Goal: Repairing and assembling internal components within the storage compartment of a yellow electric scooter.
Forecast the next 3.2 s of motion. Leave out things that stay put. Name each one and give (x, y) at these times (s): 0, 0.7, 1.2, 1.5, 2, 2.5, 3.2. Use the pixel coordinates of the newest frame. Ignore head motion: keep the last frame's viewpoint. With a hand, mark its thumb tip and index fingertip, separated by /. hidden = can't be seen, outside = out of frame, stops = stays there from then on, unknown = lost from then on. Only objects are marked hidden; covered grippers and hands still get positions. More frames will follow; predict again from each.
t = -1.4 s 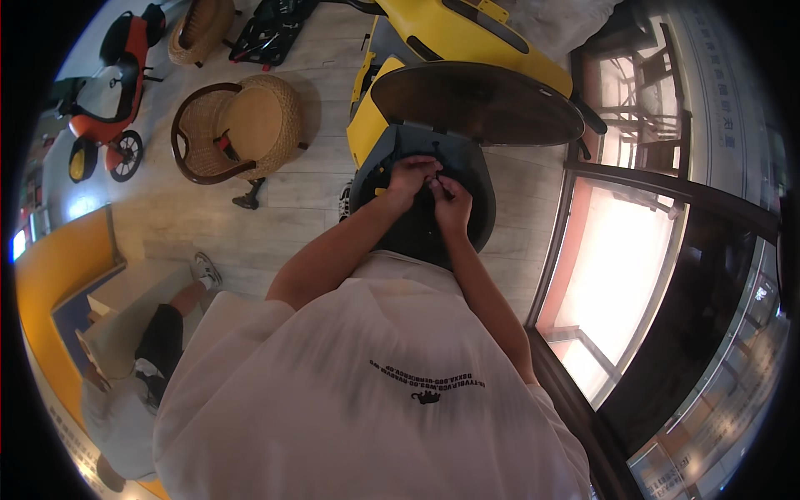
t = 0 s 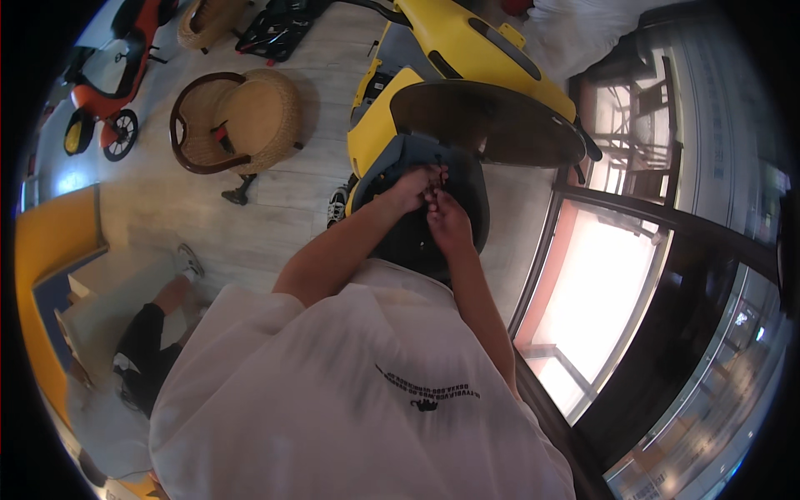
small thin metal hex key: (435, 191) hidden hidden hidden (516, 253) (488, 247) (478, 243)
left hand: (438, 170)/(444, 167) (438, 152)/(442, 158) (443, 151)/(448, 157) (460, 162)/(464, 162) (450, 151)/(458, 148) (430, 149)/(436, 147) (424, 140)/(437, 138)
right hand: (444, 190)/(432, 190) (454, 190)/(458, 182) (478, 195)/(480, 198) (471, 214)/(475, 217) (512, 258)/(513, 261) (493, 252)/(491, 253) (480, 248)/(480, 250)

